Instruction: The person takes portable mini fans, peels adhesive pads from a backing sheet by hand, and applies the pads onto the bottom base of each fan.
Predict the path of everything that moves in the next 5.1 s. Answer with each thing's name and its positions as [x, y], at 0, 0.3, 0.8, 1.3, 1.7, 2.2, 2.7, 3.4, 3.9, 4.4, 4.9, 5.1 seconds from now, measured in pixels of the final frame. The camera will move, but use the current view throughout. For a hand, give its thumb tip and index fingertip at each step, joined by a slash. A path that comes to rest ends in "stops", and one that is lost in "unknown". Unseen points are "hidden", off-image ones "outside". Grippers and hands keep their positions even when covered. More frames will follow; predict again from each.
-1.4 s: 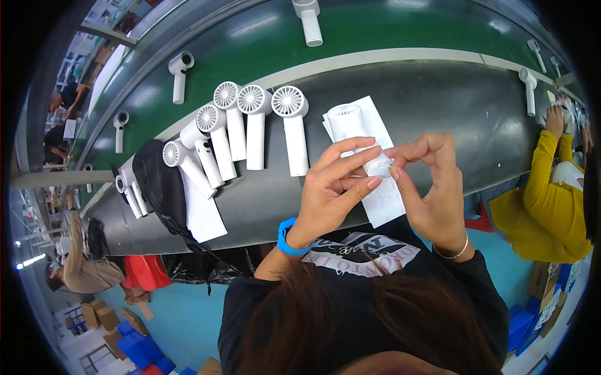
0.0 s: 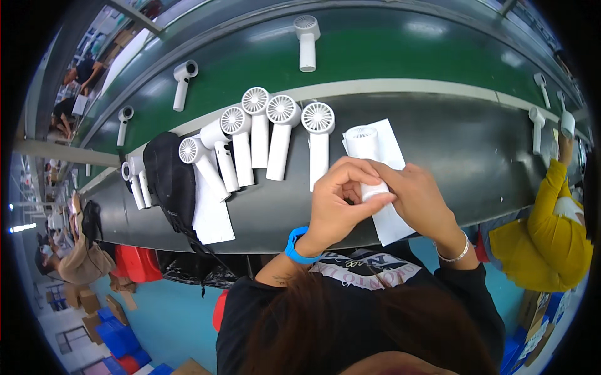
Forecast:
white mini fan: [367, 157] [350, 77] [320, 36] stops
white mini fan: [307, 42] [307, 42] [307, 42] [307, 42] [307, 42] [247, 46] [248, 45] [375, 158] [381, 165] stops
small oval adhesive pad: hidden hidden hidden hidden hidden [436, 147] [437, 147] [407, 200] [402, 196] stops
left hand: [378, 198]/[377, 178] [369, 172]/[357, 130] [385, 191]/[378, 155] [383, 194]/[377, 152] [383, 192]/[378, 151] [270, 73]/[253, 51] [239, 34]/[231, 27] [385, 200]/[386, 171] [386, 212]/[398, 182] stops
right hand: [386, 188]/[367, 164] [409, 104]/[381, 76] [393, 66]/[379, 38] [403, 161]/[403, 156] [403, 159]/[404, 155] [442, 153]/[443, 150] [444, 152]/[445, 150] [420, 203]/[443, 180] [414, 203]/[431, 186] stops

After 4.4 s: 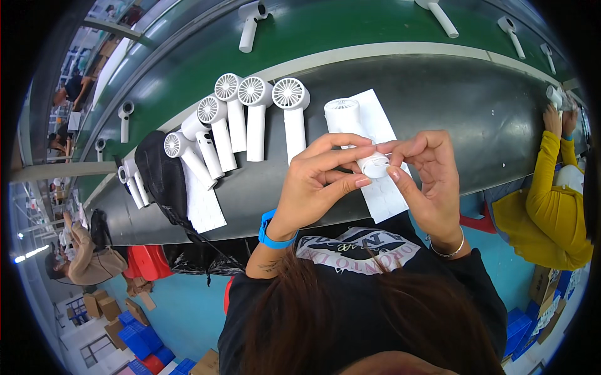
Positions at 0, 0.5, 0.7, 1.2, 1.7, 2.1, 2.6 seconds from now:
small oval adhesive pad: [377, 163] [377, 163] [376, 164] [374, 164] [374, 166] [377, 170] [360, 163]
left hand: [366, 180]/[374, 148] [365, 179]/[372, 148] [365, 179]/[372, 148] [365, 178]/[372, 147] [362, 181]/[369, 153] [366, 182]/[373, 157] [349, 171]/[355, 146]

